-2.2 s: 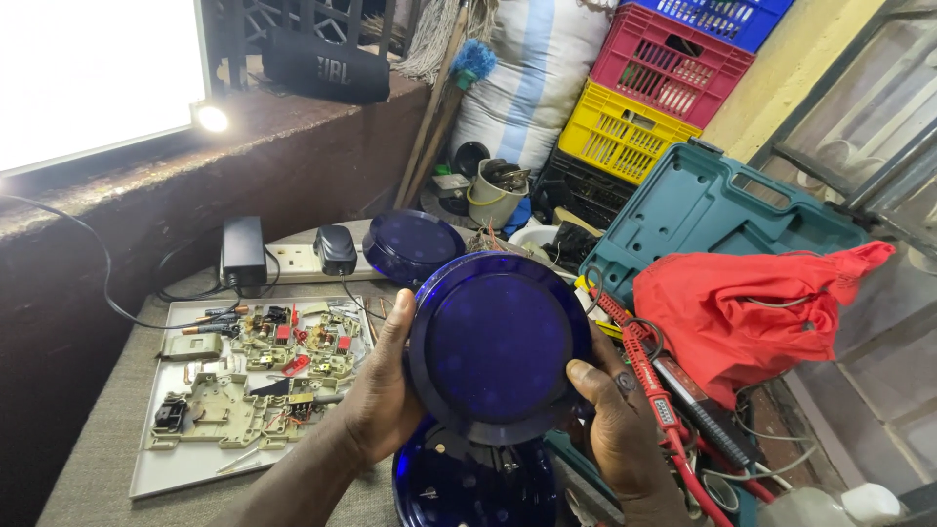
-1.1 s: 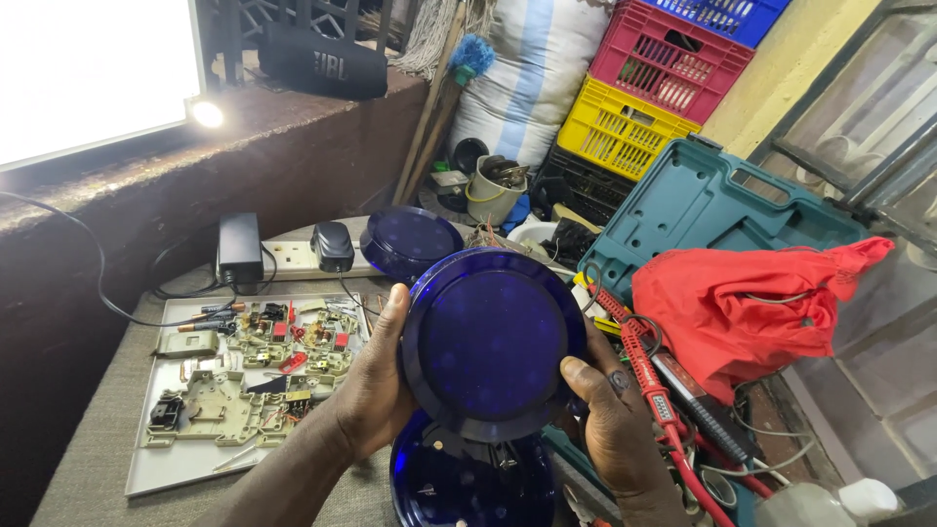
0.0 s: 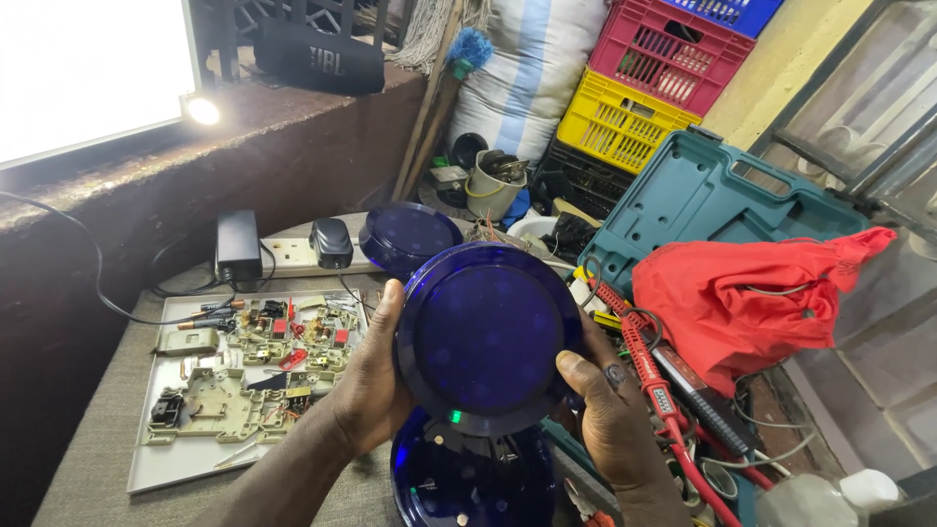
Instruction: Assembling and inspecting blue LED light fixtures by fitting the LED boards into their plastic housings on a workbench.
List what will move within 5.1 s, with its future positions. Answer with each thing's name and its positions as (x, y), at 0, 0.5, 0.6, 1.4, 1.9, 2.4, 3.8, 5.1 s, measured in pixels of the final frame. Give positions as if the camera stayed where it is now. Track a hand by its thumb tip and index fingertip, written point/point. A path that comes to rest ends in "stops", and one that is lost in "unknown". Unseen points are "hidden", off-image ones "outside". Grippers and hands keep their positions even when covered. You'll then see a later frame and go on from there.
left hand: (387, 282)/(476, 292) (383, 281)/(477, 286) (386, 282)/(477, 288) (391, 283)/(470, 287) (394, 283)/(470, 290) (410, 292)/(489, 336) (413, 291)/(484, 335) (408, 290)/(477, 333)
right hand: (566, 352)/(561, 301) (566, 353)/(564, 303) (568, 353)/(564, 304) (569, 353)/(557, 301) (565, 351)/(550, 306) (559, 347)/(563, 369) stops

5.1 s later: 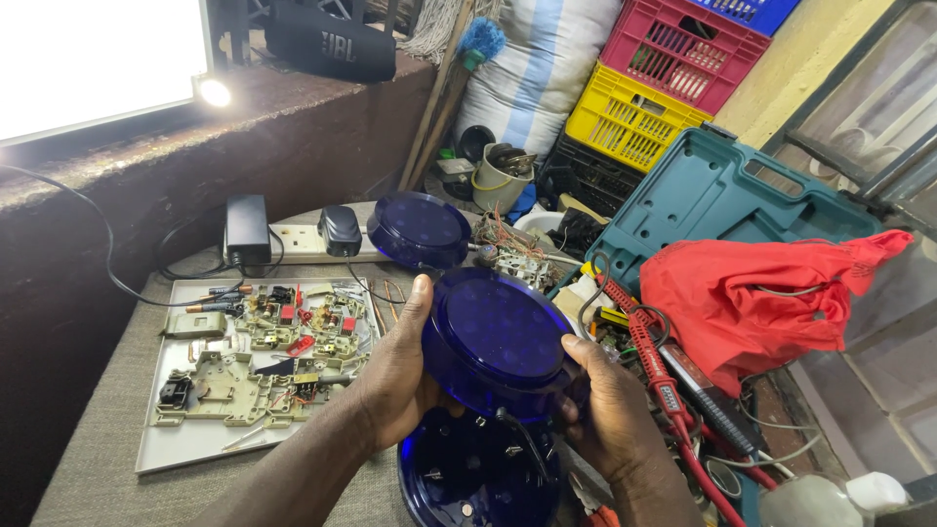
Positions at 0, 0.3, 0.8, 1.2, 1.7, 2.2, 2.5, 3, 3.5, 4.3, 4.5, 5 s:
round blue LED light fixture with cover: (498, 344) (498, 341) (497, 342) (496, 342) (496, 343) (496, 342) (493, 342) (496, 341) (499, 340) (496, 338) (494, 338) (539, 313)
left hand: (418, 279)/(485, 324) (417, 279)/(484, 325) (416, 277)/(485, 324) (415, 278)/(482, 323) (416, 278)/(483, 322) (419, 278)/(481, 317) (419, 278)/(475, 319) (420, 278)/(473, 316) (422, 280)/(482, 311) (416, 273)/(488, 300) (415, 274)/(482, 295) (430, 279)/(493, 333)
right hand: (566, 340)/(565, 364) (565, 339)/(560, 363) (563, 340)/(560, 361) (563, 339)/(557, 361) (562, 340)/(555, 360) (564, 339)/(563, 358) (560, 339)/(552, 353) (562, 337)/(559, 352) (566, 336)/(559, 343) (561, 337)/(549, 335) (560, 337)/(553, 339) (602, 334)/(602, 352)

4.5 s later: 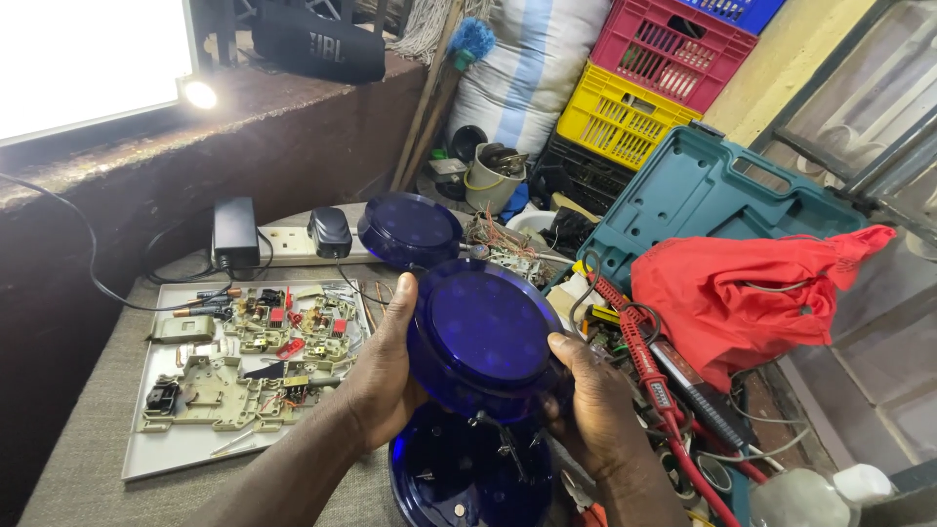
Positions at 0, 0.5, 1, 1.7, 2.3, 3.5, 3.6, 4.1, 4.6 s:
round blue LED light fixture with cover: (485, 340) (530, 313) (703, 309) (750, 353) (769, 356) (615, 293) (591, 294) (571, 304) (568, 304)
clear-handled tester screwdriver: hidden hidden hidden (593, 420) (602, 426) (707, 340) (677, 329) (643, 328) (649, 340)
left hand: (404, 277)/(472, 297) (419, 282)/(484, 335) (467, 321)/(484, 357) (493, 363)/(489, 373) (493, 368)/(488, 372) (478, 343)/(478, 356) (472, 342)/(474, 356) (466, 333)/(465, 341) (465, 335)/(461, 355)
right hand: (551, 338)/(544, 339) (593, 333)/(593, 352) (653, 351)/(612, 312) (639, 345)/(614, 296) (643, 348)/(628, 292) (674, 311)/(665, 320) (646, 308)/(640, 315) (615, 312)/(607, 320) (625, 313)/(625, 321)

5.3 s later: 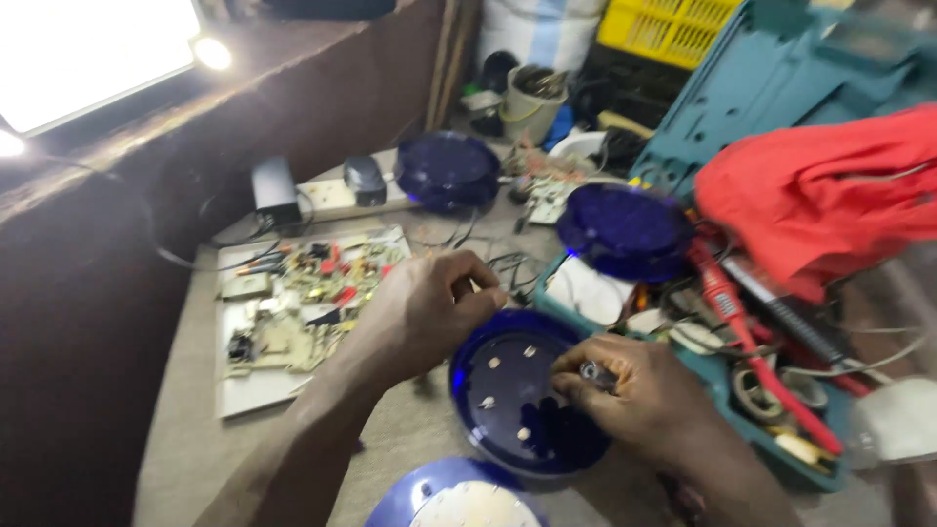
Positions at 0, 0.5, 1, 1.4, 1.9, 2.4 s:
round LED board on blue base: (468, 506) (468, 506) outside outside outside outside
clear-handled tester screwdriver: (596, 376) (612, 475) outside (593, 526) (606, 525) (618, 514)
left hand: (499, 299)/(495, 304) outside outside/(395, 503) outside/(391, 494) outside/(389, 495) (384, 522)/(369, 505)
right hand: (562, 386)/(556, 379) (564, 483)/(556, 473) outside/(522, 501) (531, 525)/(504, 496) (545, 521)/(520, 486) (567, 515)/(545, 478)

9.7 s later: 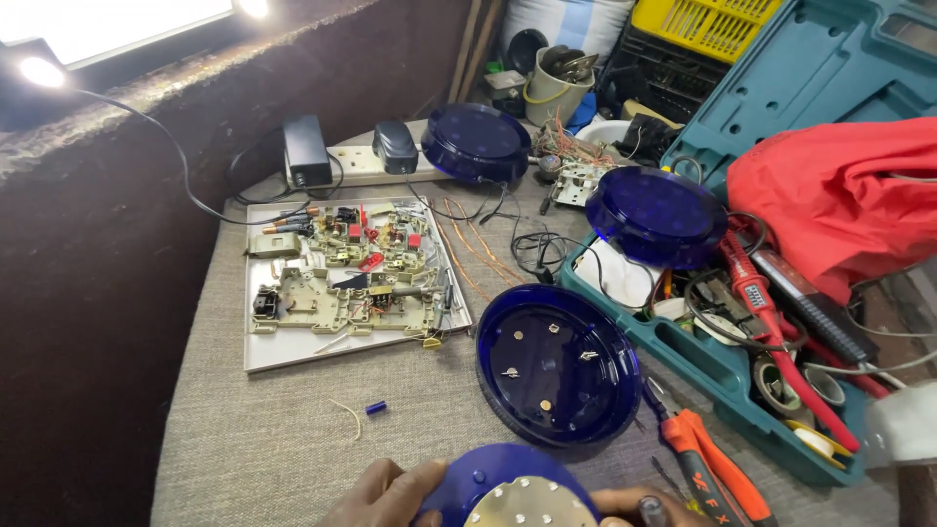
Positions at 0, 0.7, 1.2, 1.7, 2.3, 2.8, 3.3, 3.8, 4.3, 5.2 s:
round LED board on blue base: (524, 504) (504, 498) stops
clear-handled tester screwdriver: (653, 511) (687, 409) (605, 362) (601, 352) (598, 359) (576, 366) (554, 396) (616, 359) (625, 351) (621, 351)
right hand: (617, 499)/(567, 502) (646, 404)/(631, 393) (578, 363)/(571, 357) (581, 358)/(573, 346) (562, 363)/(556, 353) (541, 377)/(538, 358) (522, 407)/(522, 399) (578, 365)/(572, 359) (606, 358)/(614, 342) (603, 355)/(631, 379)

